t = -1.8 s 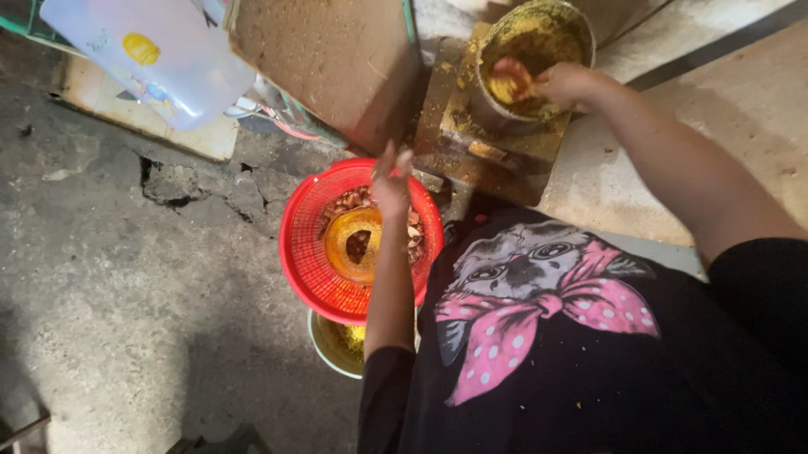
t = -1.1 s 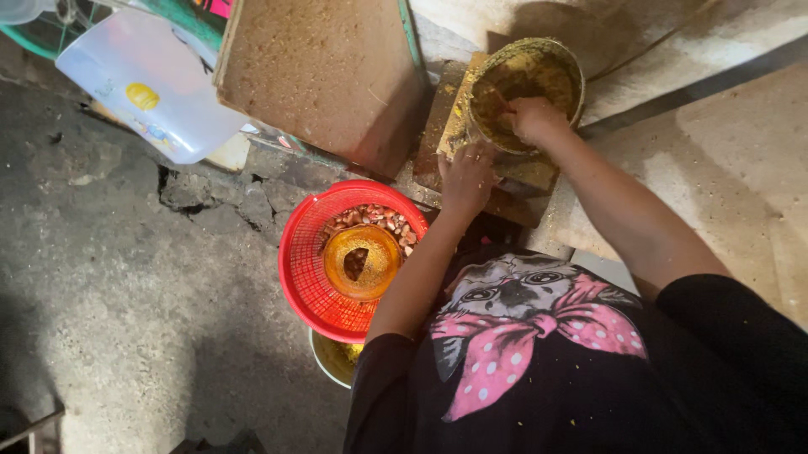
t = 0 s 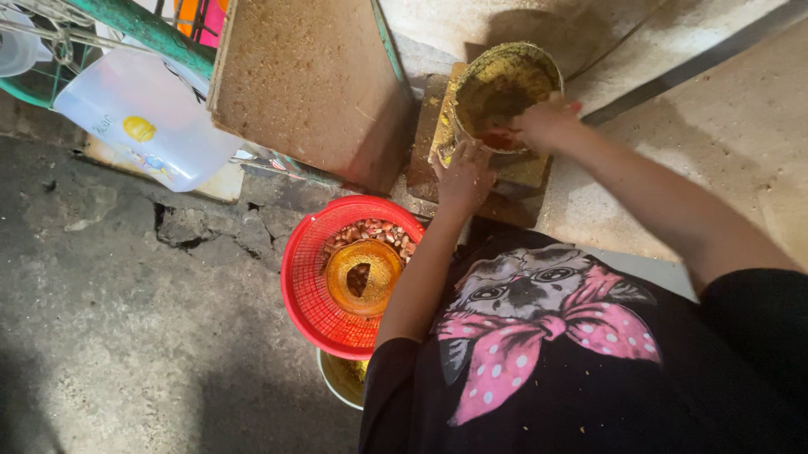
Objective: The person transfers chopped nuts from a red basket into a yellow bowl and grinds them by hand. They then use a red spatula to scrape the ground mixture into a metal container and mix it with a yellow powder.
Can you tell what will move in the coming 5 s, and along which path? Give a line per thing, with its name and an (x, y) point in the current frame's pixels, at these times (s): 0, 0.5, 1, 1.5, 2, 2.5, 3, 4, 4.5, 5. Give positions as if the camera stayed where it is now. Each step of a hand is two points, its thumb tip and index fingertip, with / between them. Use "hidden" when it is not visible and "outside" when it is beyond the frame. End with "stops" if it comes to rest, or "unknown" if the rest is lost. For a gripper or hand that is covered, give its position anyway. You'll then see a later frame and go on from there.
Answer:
red spatula: (508, 135) (501, 66) (534, 80) (514, 127) (509, 104) (528, 85) (509, 81) (499, 79) (532, 115) (535, 84)
right hand: (517, 135)/(514, 129) (534, 56)/(513, 50) (559, 97)/(563, 95) (540, 138)/(545, 142) (525, 112)/(528, 118) (555, 97)/(556, 93) (536, 88)/(527, 80) (515, 99)/(514, 90) (549, 123)/(547, 105) (560, 92)/(561, 86)

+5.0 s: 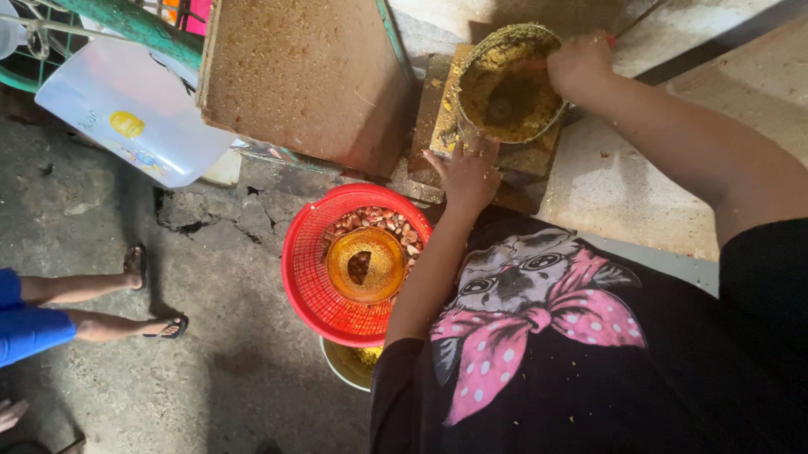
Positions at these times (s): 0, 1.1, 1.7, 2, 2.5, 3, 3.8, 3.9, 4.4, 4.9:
red spatula: (535, 66) (505, 110) (502, 108) (493, 112) (529, 105) (538, 105) (521, 115) (519, 116) (517, 114) (520, 88)
right hand: (561, 74)/(562, 67) (506, 111)/(517, 122) (506, 114)/(511, 111) (502, 126)/(509, 119) (544, 133)/(546, 123) (543, 147)/(557, 109) (541, 153)/(541, 116) (536, 151)/(537, 112) (536, 150)/(535, 111) (550, 109)/(541, 90)

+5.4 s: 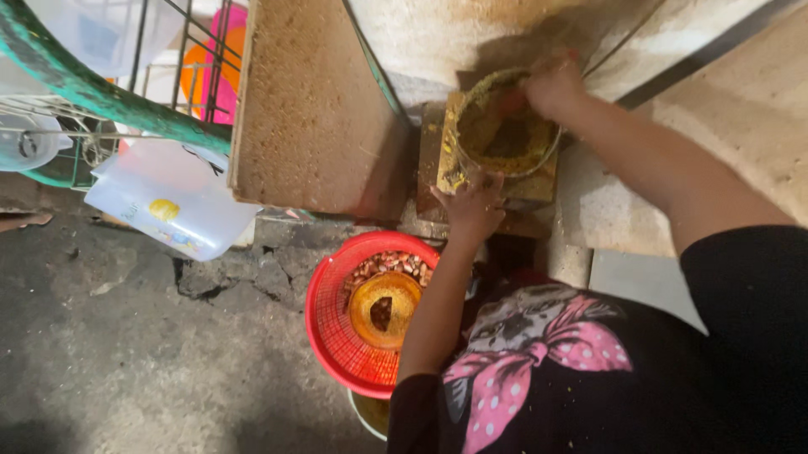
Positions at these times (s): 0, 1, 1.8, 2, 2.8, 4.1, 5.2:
red spatula: (513, 100) (507, 153) (509, 125) (512, 119) (484, 143) (512, 154) (490, 152)
right hand: (533, 95)/(536, 94) (546, 174)/(535, 174) (537, 143)/(527, 117) (541, 139)/(531, 115) (508, 149)/(499, 146) (532, 163)/(535, 164) (503, 159)/(505, 152)

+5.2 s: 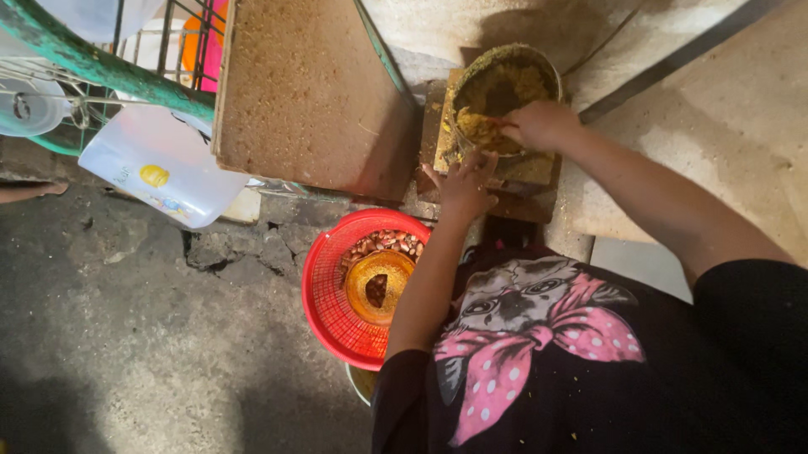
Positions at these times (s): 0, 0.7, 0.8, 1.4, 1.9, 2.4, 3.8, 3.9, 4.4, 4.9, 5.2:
red spatula: (490, 126) (524, 88) (524, 75) (508, 75) (532, 122) (517, 135) (531, 105) (525, 92) (489, 92) (518, 137) (513, 62)
right hand: (503, 134)/(505, 127) (552, 102)/(552, 98) (560, 90)/(547, 73) (542, 71)/(537, 60) (554, 121)/(552, 123) (535, 143)/(535, 139) (546, 142)/(548, 110) (546, 128)/(549, 94) (519, 101)/(507, 93) (531, 139)/(554, 126) (543, 84)/(536, 58)

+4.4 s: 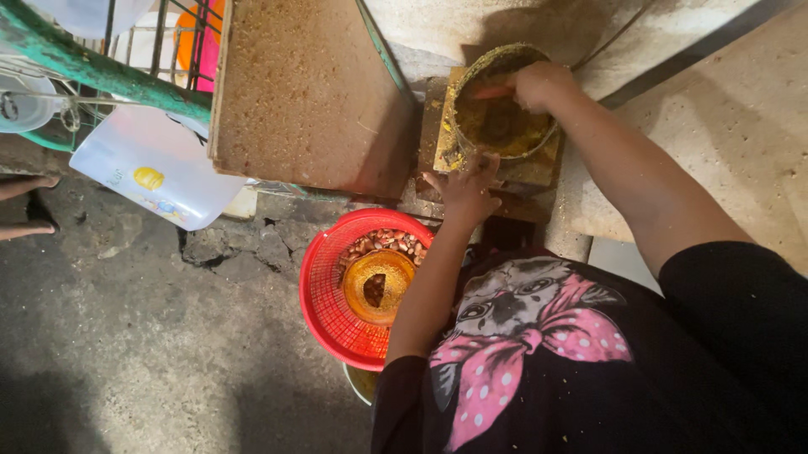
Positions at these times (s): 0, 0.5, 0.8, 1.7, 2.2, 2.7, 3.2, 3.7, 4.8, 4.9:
red spatula: (494, 91) (522, 137) (519, 60) (506, 141) (502, 102) (511, 128) (514, 111) (513, 69) (529, 136) (526, 146)
right hand: (524, 100)/(512, 92) (535, 139)/(559, 126) (549, 84)/(542, 56) (526, 145)/(523, 142) (509, 106)/(516, 102) (528, 132)/(526, 120) (547, 113)/(539, 107) (562, 74)/(534, 54) (552, 142)/(554, 142) (544, 152)/(547, 153)

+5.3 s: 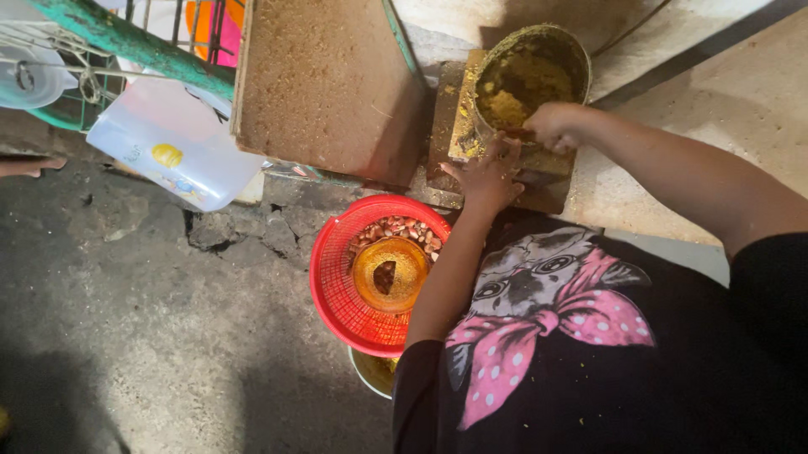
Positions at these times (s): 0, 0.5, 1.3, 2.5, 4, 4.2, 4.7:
red spatula: (518, 129) (560, 62) (618, 120) (569, 78) (523, 102) (539, 89) (550, 59)
left hand: (518, 194)/(515, 142) (517, 185)/(510, 139) (450, 144)/(476, 143) (457, 154)/(441, 136) (530, 161)/(467, 98) (522, 147)/(452, 109) (435, 207)/(448, 192)
right hand: (538, 137)/(527, 142) (603, 89)/(596, 77) (614, 176)/(625, 140) (587, 99)/(589, 98) (525, 121)/(530, 111) (547, 107)/(554, 97) (568, 75)/(579, 68)

